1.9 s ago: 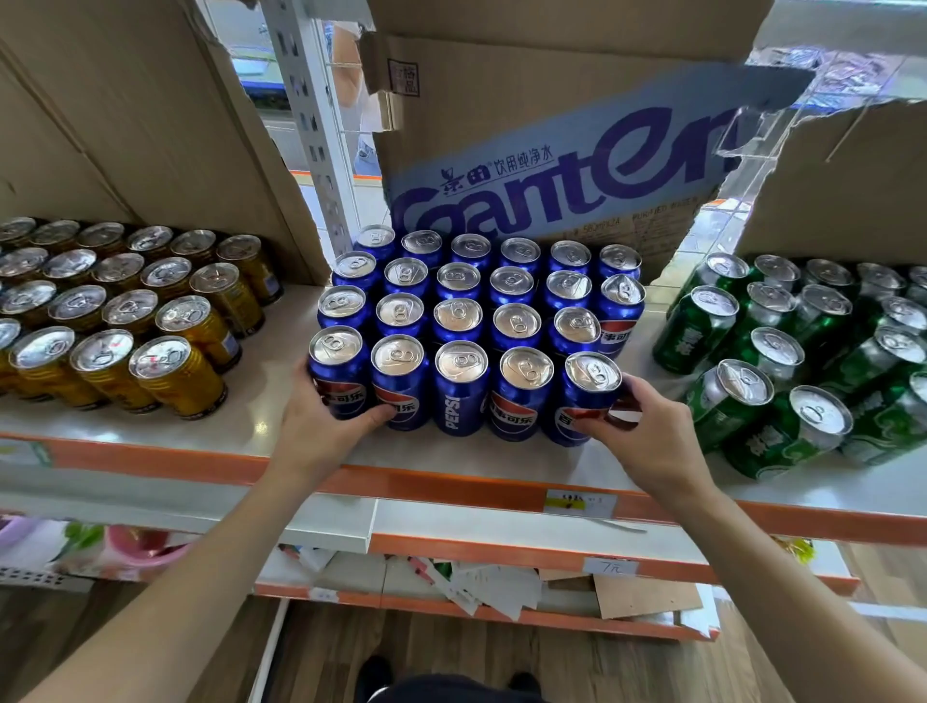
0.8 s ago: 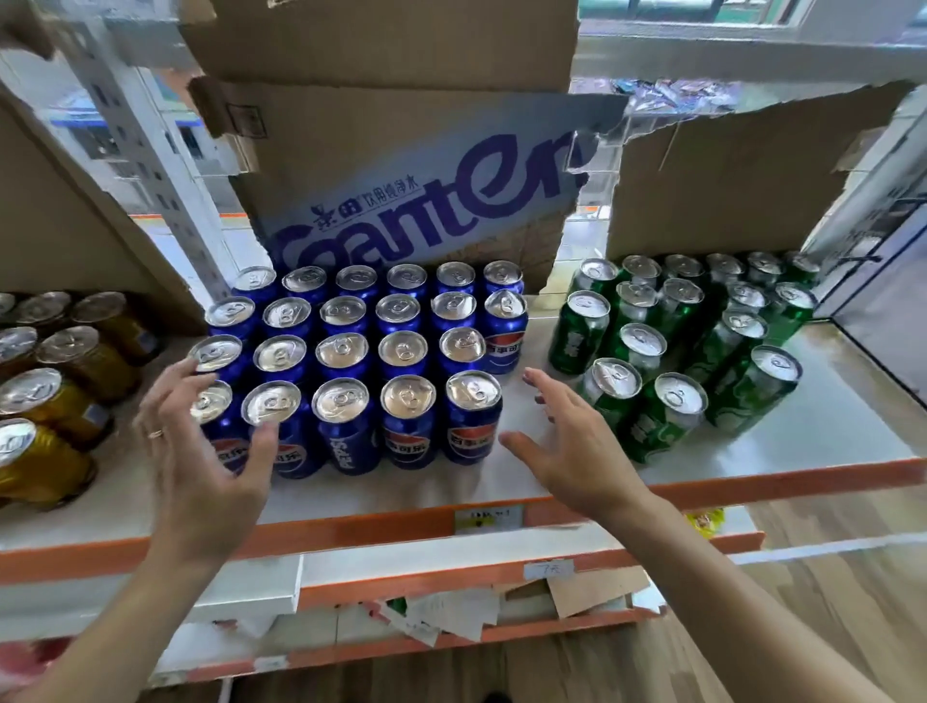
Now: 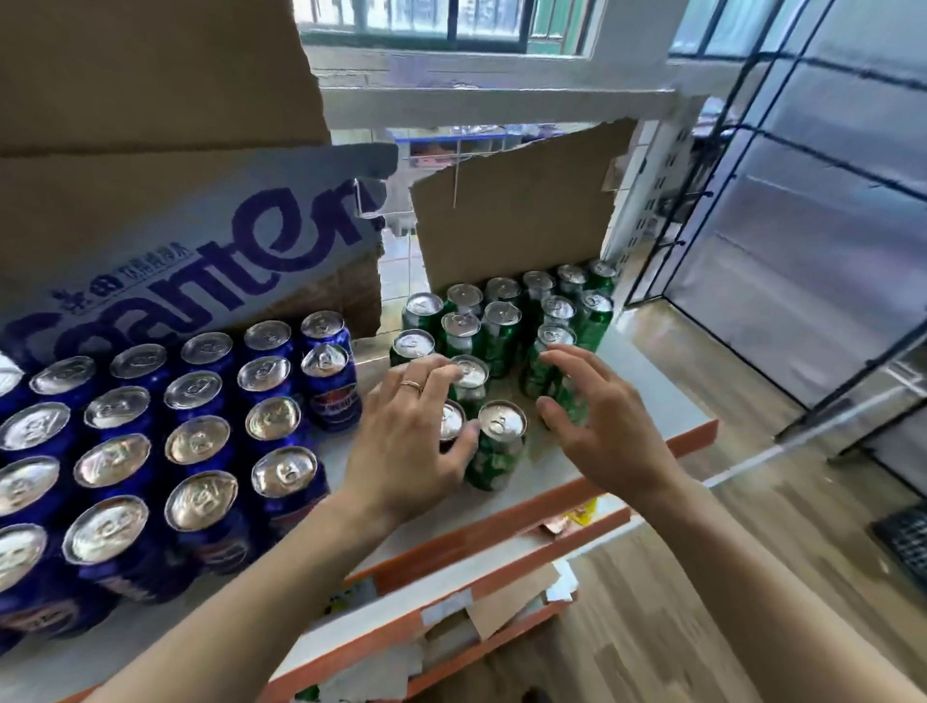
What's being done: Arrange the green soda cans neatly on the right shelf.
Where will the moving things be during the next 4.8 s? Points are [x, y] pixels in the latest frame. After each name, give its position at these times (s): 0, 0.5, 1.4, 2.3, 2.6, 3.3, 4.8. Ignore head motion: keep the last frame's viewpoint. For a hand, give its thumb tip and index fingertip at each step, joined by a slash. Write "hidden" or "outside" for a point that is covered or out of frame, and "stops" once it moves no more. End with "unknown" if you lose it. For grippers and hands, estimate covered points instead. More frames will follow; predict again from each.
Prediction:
green soda can: [591, 320] [591, 320] [600, 327] [630, 308] [628, 310] [629, 308] [626, 298]
green soda can: [556, 313] [556, 313] [556, 313] [571, 325] [589, 327] [598, 317] hidden
green soda can: [546, 358] [546, 358] [546, 358] [546, 358] [546, 358] [546, 358] [554, 337]
left hand: [474, 423]/[456, 377] [583, 365]/[550, 338] [590, 338]/[549, 323] [573, 323]/[569, 308] [599, 309]/[585, 303] [617, 318]/[587, 293] [604, 392]/[556, 368]
right hand: [541, 402]/[543, 353] [626, 353]/[620, 318] [611, 330]/[594, 286] [631, 310]/[633, 280] [630, 316]/[630, 287] [633, 315]/[631, 285] [566, 330]/[563, 308]

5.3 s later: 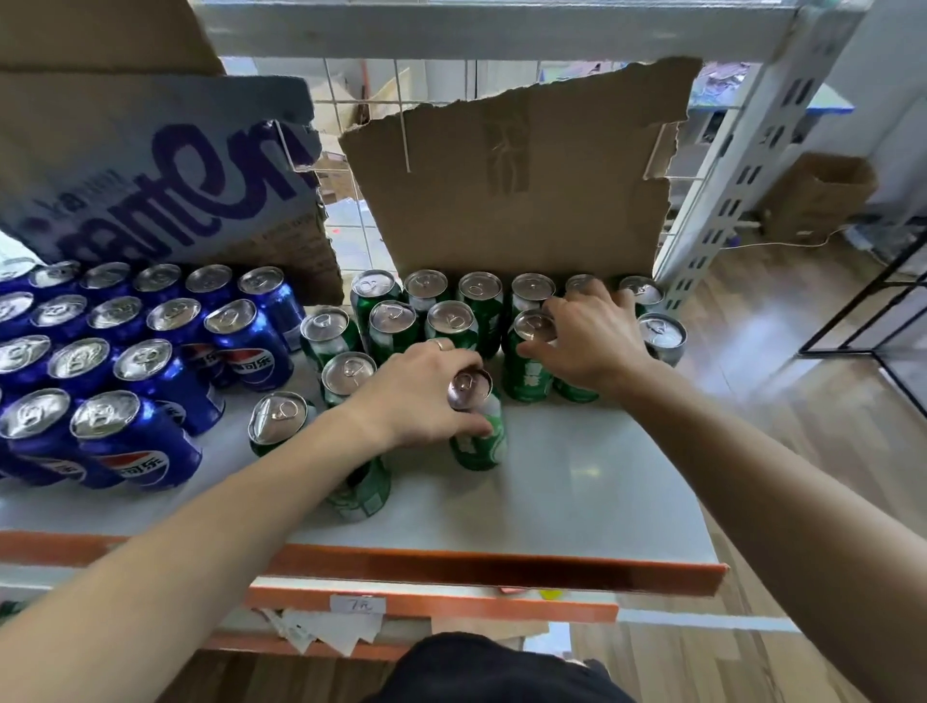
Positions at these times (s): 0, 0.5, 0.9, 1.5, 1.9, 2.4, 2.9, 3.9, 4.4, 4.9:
green soda can: [475, 419] [543, 419] [641, 409] [671, 394] [671, 394] [671, 394] [671, 394] [657, 403] [659, 403] [632, 417]
green soda can: [356, 486] [356, 486] [356, 486] [356, 486] [341, 469] [387, 453] [562, 406] [584, 413] stops
green soda can: [281, 426] [281, 426] [281, 426] [281, 426] [285, 443] [302, 444] [469, 407] [526, 399] [531, 400] [523, 406]
green soda can: [349, 381] [349, 381] [349, 381] [349, 381] [349, 381] [349, 381] [349, 381] [349, 381] [349, 381] [362, 399]
left hand: [490, 430]/[484, 366] [563, 446]/[555, 390] [585, 427]/[600, 372] [463, 399]/[455, 367] [294, 421]/[301, 393] [301, 466]/[308, 397] [479, 410]/[474, 366] [526, 418]/[536, 354] [532, 420]/[539, 361] [383, 381]/[360, 344]
right hand: [519, 341]/[554, 321] [574, 430]/[578, 363] [658, 423]/[666, 379] [547, 386]/[557, 336] [338, 489]/[348, 401] [368, 473]/[382, 410] [581, 424]/[544, 367] [659, 408]/[647, 358] [649, 409]/[650, 362] [522, 364]/[516, 331]

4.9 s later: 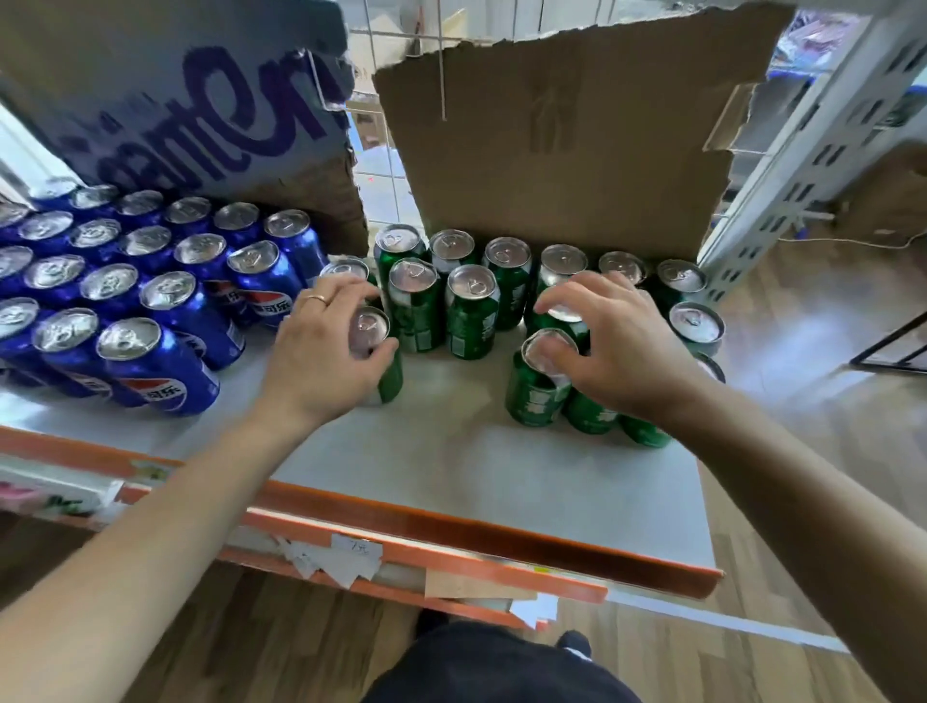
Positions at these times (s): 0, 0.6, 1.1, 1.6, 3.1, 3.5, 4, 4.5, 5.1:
green soda can: [374, 355] [382, 358] [405, 361] [454, 362] [476, 364] stops
green soda can: [348, 277] [348, 277] [348, 277] [348, 277] [383, 357] [409, 349] [409, 349] [412, 351] [419, 356]
green soda can: [471, 310] [473, 317] [483, 319] [554, 309] [492, 298] stops
left hand: [394, 339]/[376, 299] [371, 353]/[383, 319] [404, 343]/[375, 346] [443, 364]/[434, 351] [401, 358]/[386, 321] [405, 272]/[386, 293] [419, 272]/[411, 307] [410, 390]/[408, 327] [422, 389]/[402, 337]
right hand: [538, 339]/[536, 305] [461, 308]/[484, 270] [458, 294]/[503, 270] [535, 335]/[535, 309] [461, 349]/[454, 299] [472, 363]/[467, 298] [470, 366]/[472, 285] [477, 368]/[482, 300] [582, 352]/[599, 283]

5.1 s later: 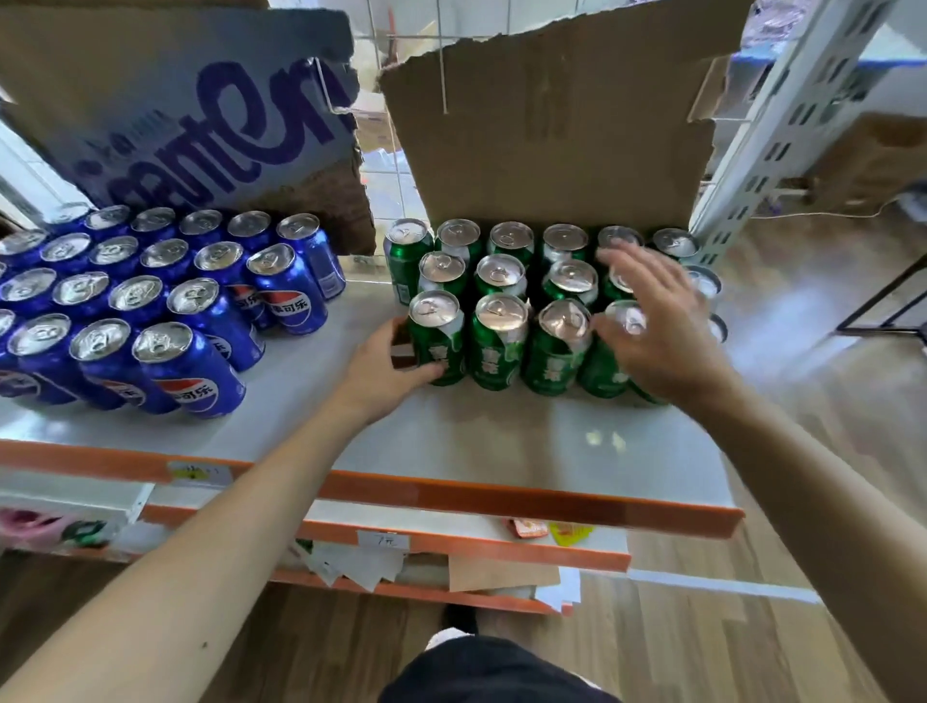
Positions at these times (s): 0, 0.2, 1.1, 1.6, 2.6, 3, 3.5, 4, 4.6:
green soda can: [702, 341] [680, 355] [674, 351] stops
left hand: [443, 368]/[419, 323] [446, 381]/[421, 331] [455, 373]/[414, 342] [456, 370]/[414, 321] [474, 379]/[446, 327] [385, 292]/[383, 295] [422, 247]/[407, 242] [415, 264]/[403, 233] [414, 269]/[393, 258]
right hand: [594, 313]/[604, 249] [695, 368]/[713, 298] [660, 385]/[695, 335] [664, 379]/[685, 305] [653, 398]/[657, 361] [660, 347]/[741, 268] [555, 321]/[590, 255] [575, 314]/[595, 272] [641, 316]/[673, 272]

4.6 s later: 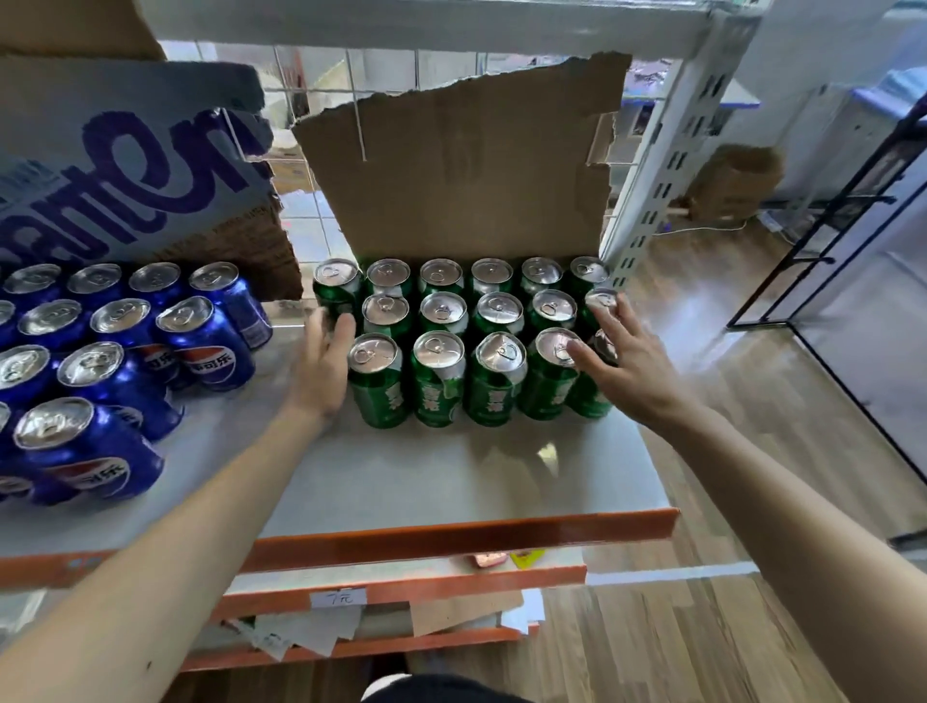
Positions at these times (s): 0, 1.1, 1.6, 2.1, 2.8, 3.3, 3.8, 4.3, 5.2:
blue Pepsi can: [204, 342] [204, 342] [204, 342] [204, 342] [204, 342] [199, 342] [219, 339] [200, 338] [179, 322]
left hand: [347, 314]/[323, 302] [459, 400]/[378, 327] [417, 418]/[366, 357] [251, 464]/[220, 397] outside outside outside outside outside
right hand: [569, 342]/[591, 298] [552, 404]/[573, 321] [524, 401]/[545, 325] [357, 436]/[373, 350] [69, 493]/[111, 418] [149, 376]/[206, 281] [169, 374]/[228, 291] [143, 372]/[237, 277] [52, 342]/[84, 302]

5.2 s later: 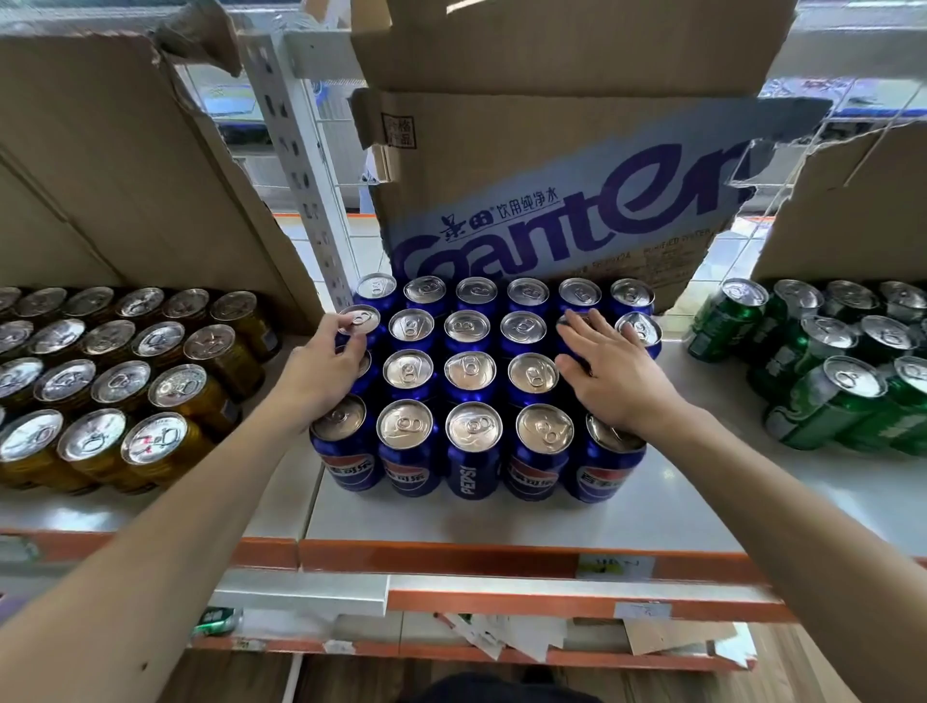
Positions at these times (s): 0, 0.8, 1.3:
left hand: [360, 330]/[354, 319] [354, 325]/[357, 319] [420, 415]/[410, 348]
right hand: [559, 353]/[558, 316] [555, 348]/[564, 312] [518, 452]/[525, 361]

